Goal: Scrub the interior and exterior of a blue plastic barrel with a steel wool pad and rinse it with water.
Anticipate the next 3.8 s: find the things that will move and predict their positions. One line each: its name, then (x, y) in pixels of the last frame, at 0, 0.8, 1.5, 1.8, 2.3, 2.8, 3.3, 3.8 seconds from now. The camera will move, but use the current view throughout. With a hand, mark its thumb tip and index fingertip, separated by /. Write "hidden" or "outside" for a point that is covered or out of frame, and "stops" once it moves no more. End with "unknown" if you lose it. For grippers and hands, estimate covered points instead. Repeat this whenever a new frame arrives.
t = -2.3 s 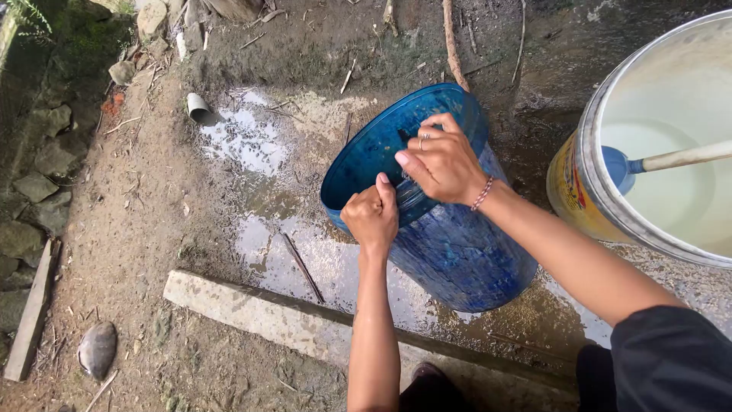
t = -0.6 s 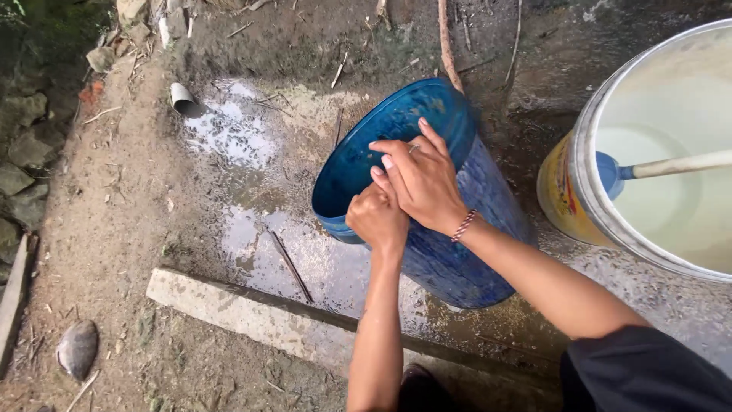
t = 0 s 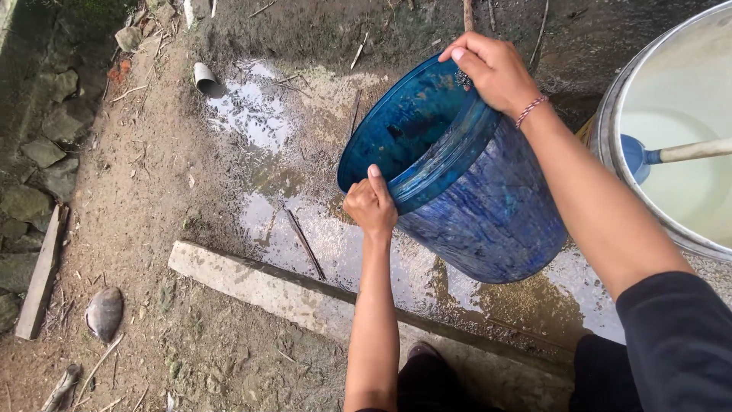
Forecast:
blue plastic barrel: (460, 177) (454, 176) (444, 178) (461, 170) (461, 168) (465, 169) (397, 138) (400, 157)
steel wool pad: (464, 80) (436, 83) (414, 85) (379, 165) (379, 155) (388, 149) (455, 157) (439, 160)
left hand: (372, 167)/(380, 194) (369, 163)/(384, 189) (369, 166)/(383, 194) (365, 164)/(382, 190) (366, 165)/(380, 195) (370, 166)/(384, 198) (400, 186)/(401, 209) (438, 156)/(424, 130)
right hand: (455, 53)/(446, 59) (368, 158)/(362, 138) (411, 59)/(401, 52) (369, 150)/(358, 131) (369, 147)/(358, 121) (382, 138)/(369, 107) (457, 130)/(450, 106) (462, 117)/(462, 94)

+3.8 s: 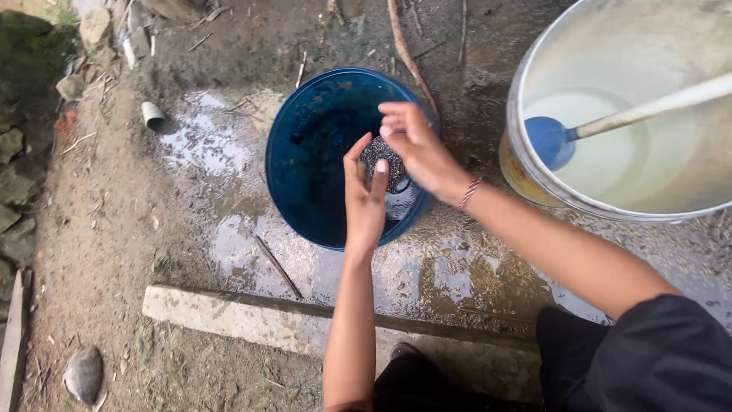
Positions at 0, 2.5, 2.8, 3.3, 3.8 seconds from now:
steel wool pad: (383, 164) (308, 184) (369, 183) (356, 127) (347, 84)
left hand: (380, 161)/(365, 137) (332, 195)/(313, 175) (399, 196)/(375, 173) (443, 112)/(416, 92) (317, 69)/(335, 92)

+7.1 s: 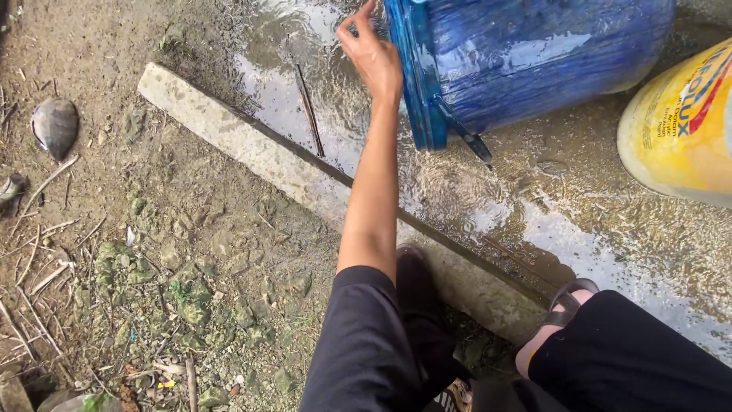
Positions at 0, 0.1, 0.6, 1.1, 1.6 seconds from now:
blue dipper with long white handle: hidden outside (448, 3) outside outside
left hand: (375, 36)/(365, 7) (359, 16)/(359, 3) outside outside outside

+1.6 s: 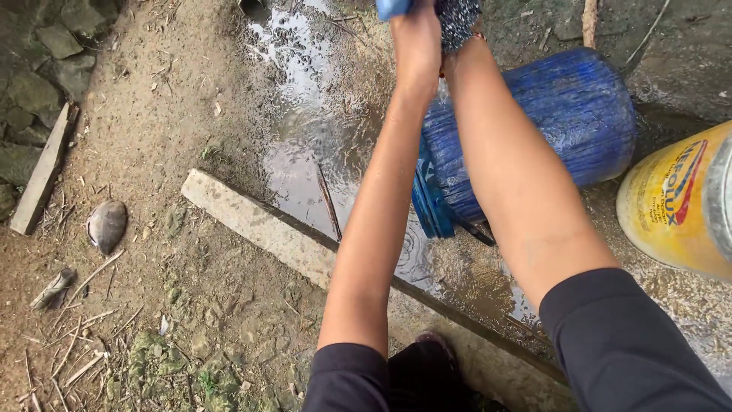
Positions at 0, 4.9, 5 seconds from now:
steel wool pad: (456, 23) (415, 122) (419, 118)
left hand: outside/(428, 0) (409, 122)/(411, 117) (418, 118)/(418, 113)
right hand: (428, 48)/(426, 54) (604, 133)/(608, 123) (500, 136)/(494, 106)

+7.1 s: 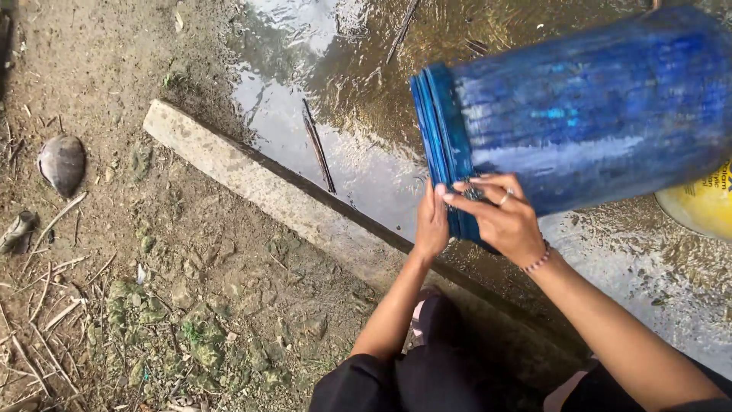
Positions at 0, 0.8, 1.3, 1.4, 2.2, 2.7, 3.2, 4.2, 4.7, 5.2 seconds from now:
blue plastic barrel: (566, 124) (567, 142) (569, 144) (554, 114) (552, 141) (571, 135) (579, 178) (597, 178) (582, 143) (602, 174)
steel wool pad: (472, 195) (438, 93) (434, 74) (420, 68) (418, 88) (459, 149) (457, 212) (455, 135) (486, 193) (476, 203)
left hand: (434, 180)/(447, 171) (429, 163)/(435, 173) (432, 169)/(436, 180) (430, 170)/(434, 176) (415, 146)/(424, 157) (430, 130)/(440, 145) (434, 142)/(441, 156) (439, 157)/(445, 165) (437, 177)/(439, 185) (448, 148)/(453, 157)
right hand: (474, 202)/(452, 196) (451, 109)/(429, 110) (432, 73)/(419, 64) (420, 76)/(408, 66) (417, 97)/(402, 92) (470, 148)/(449, 145) (469, 224)/(444, 223) (469, 135)/(451, 125) (469, 192)/(485, 174) (480, 190)/(476, 185)

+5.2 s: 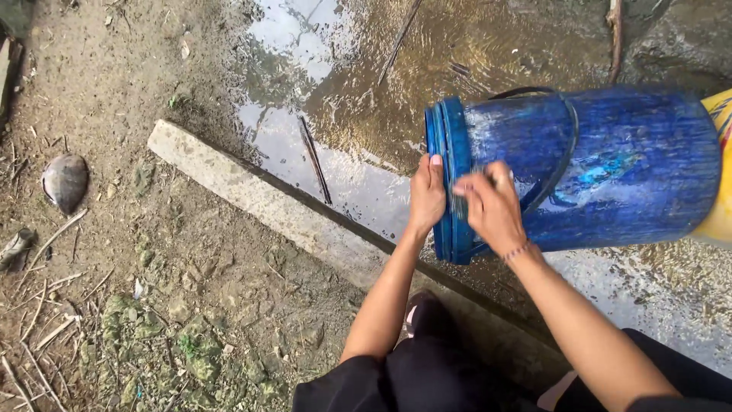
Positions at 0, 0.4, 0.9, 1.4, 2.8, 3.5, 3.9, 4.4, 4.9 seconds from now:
blue plastic barrel: (572, 172) (568, 168) (559, 150) (558, 169) (563, 186) (556, 182) (555, 171) stops
steel wool pad: (462, 201) (462, 136) (468, 144) (451, 151) (497, 132) (433, 113) (437, 133) (447, 171) (442, 170)
left hand: (436, 153)/(441, 162) (434, 154)/(440, 165) (431, 200)/(432, 199) (420, 176)/(428, 189) (453, 200)/(440, 175) (455, 207)/(441, 177) (452, 207)/(435, 173) (454, 204)/(440, 174) (451, 190)/(440, 162)
right hand: (465, 190)/(461, 185) (445, 141)/(452, 125) (443, 146)/(445, 128) (433, 152)/(441, 150) (478, 137)/(485, 127) (425, 114)/(423, 109) (426, 139)/(425, 136) (433, 186)/(433, 158) (446, 171)/(441, 166)

